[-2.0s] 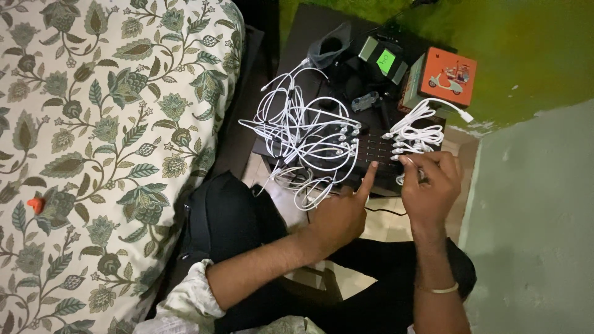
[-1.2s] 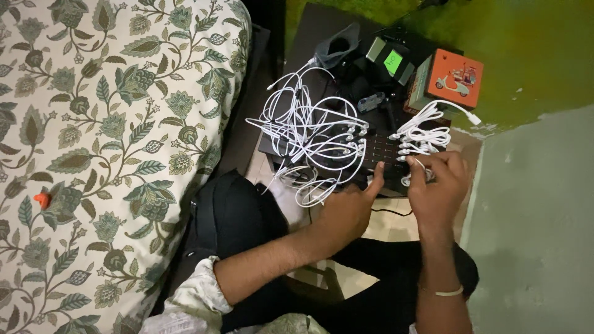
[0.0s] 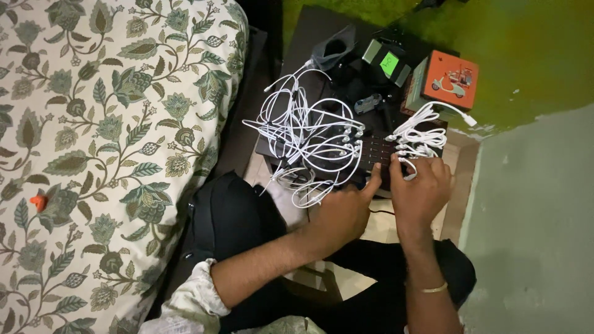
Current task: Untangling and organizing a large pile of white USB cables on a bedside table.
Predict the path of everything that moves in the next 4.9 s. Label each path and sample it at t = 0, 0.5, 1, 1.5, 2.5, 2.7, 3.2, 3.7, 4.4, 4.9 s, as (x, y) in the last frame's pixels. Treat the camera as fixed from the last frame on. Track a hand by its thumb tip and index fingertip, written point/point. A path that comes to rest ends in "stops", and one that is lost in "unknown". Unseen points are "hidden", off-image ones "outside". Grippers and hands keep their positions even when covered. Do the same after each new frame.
coiled white USB cable: (408, 169) (420, 176) (393, 197) (412, 172) (368, 214) (368, 214) (368, 266) (363, 215) (363, 213) (364, 206)
coiled white USB cable: (419, 148) (419, 148) (419, 148) (419, 148) (419, 148) (419, 148) (418, 154) (427, 178) (427, 152) (400, 166)
left hand: (359, 208)/(376, 166) (356, 204)/(375, 165) (367, 212)/(369, 171) (361, 192)/(367, 178) (378, 228)/(382, 169) (374, 229)/(369, 165) (374, 290)/(394, 283) (380, 225)/(392, 201) (377, 223)/(388, 201) (379, 217)/(376, 158)
right hand: (394, 158)/(407, 164) (427, 155)/(437, 176) (420, 173)/(413, 179) (468, 175)/(452, 173) (417, 158)/(424, 157) (439, 157)/(444, 157) (410, 171)/(421, 164) (430, 168)/(432, 169) (426, 164)/(437, 149) (402, 185)/(412, 170)

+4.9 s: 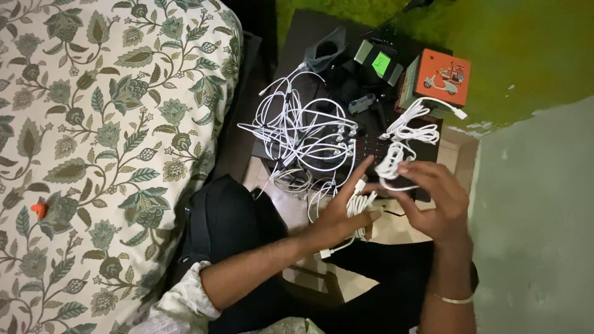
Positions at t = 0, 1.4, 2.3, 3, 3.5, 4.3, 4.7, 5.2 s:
coiled white USB cable: (359, 206) (361, 206) (367, 203) (365, 204) (367, 200) (346, 208) (352, 206) (329, 202)
coiled white USB cable: (391, 164) (395, 165) (399, 167) (397, 165) (409, 170) (416, 212) (366, 208) (341, 208)
left hand: (374, 216)/(369, 157) (365, 216)/(372, 169) (366, 215)/(373, 170) (363, 215)/(371, 172) (366, 214)/(374, 176) (368, 202)/(376, 199) (366, 207)/(372, 185) (344, 202)/(335, 169)
right hand: (395, 183)/(405, 168) (385, 148)/(393, 156) (390, 145)/(398, 151) (388, 144)/(397, 153) (394, 145)/(403, 150) (411, 168)/(427, 161) (363, 174)/(367, 165) (339, 207)/(335, 179)

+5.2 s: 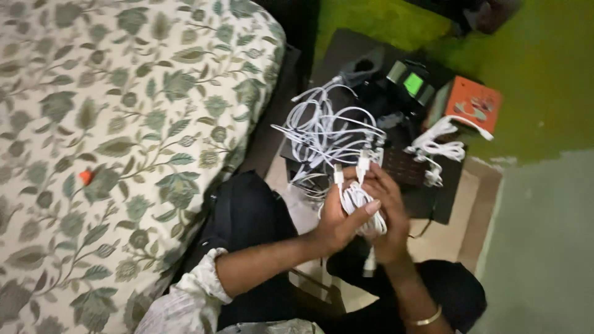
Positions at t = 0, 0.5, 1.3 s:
coiled white USB cable: (357, 204) (254, 193) (166, 128)
coiled white USB cable: (369, 210) (274, 192) (176, 116)
left hand: (373, 206)/(368, 174) (262, 185)/(240, 154) (197, 122)/(158, 94)
right hand: (368, 209)/(366, 184) (272, 204)/(289, 161) (219, 199)/(218, 168)

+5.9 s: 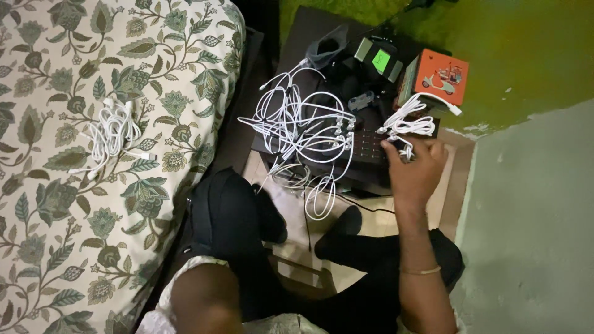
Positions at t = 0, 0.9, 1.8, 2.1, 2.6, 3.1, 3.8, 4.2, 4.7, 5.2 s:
coiled white USB cable: (406, 150) (407, 150) (406, 151) (406, 153) (406, 152) (421, 156) (390, 189) (270, 176) (87, 157) (92, 161)
right hand: (386, 143)/(401, 137) (391, 140)/(401, 135) (391, 140)/(401, 136) (391, 141)/(402, 136) (392, 142)/(402, 141) (406, 141)/(419, 141) (431, 163)/(410, 153) (455, 163)/(424, 145) (413, 156)/(399, 144) (458, 142)/(455, 143)

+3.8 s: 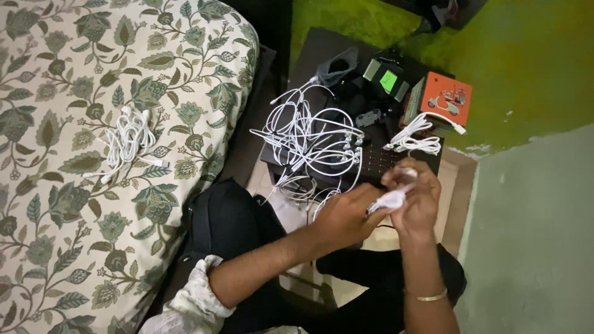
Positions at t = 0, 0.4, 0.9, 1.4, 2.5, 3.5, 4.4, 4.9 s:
coiled white USB cable: (390, 199) (275, 184) (96, 161) (99, 166) stops
left hand: (387, 218)/(384, 192) (280, 183)/(276, 162) (111, 169)/(75, 152) (234, 187)/(231, 166) (379, 217)/(384, 191) (380, 212)/(382, 192) (380, 216)/(380, 194) (382, 223)/(382, 197)
right hand: (430, 175)/(410, 166) (452, 177)/(422, 158) (412, 169)/(399, 157) (456, 156)/(452, 157) (392, 144)/(412, 140) (386, 152)/(402, 145) (391, 148)/(393, 140) (391, 149)/(393, 142)

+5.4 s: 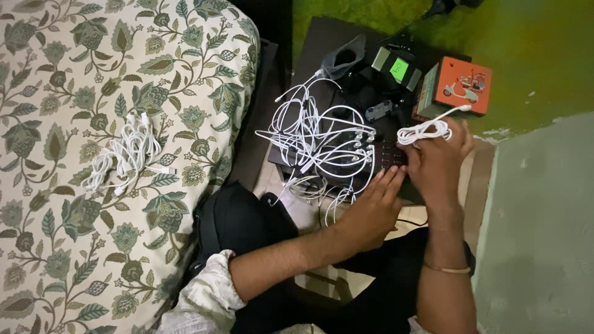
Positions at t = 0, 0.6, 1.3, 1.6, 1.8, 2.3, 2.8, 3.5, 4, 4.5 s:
coiled white USB cable: (423, 132) (427, 135) (444, 140) (410, 181) (390, 206) (96, 186) (40, 217) (43, 228) stops
left hand: (395, 229)/(392, 200) (399, 229)/(395, 194) (398, 226)/(390, 197) (391, 225)/(395, 217) (373, 196)/(383, 181) (103, 184)/(100, 185) (74, 219)/(27, 222) (393, 252)/(401, 215) (386, 221)/(394, 185) (386, 223)/(395, 184)
right hand: (404, 144)/(405, 137) (402, 145)/(407, 137) (408, 142)/(413, 138) (381, 163)/(384, 153) (364, 183)/(372, 167) (452, 145)/(454, 138) (447, 137)/(453, 128) (404, 154)/(412, 145) (410, 150)/(415, 139) (406, 147)/(417, 142)

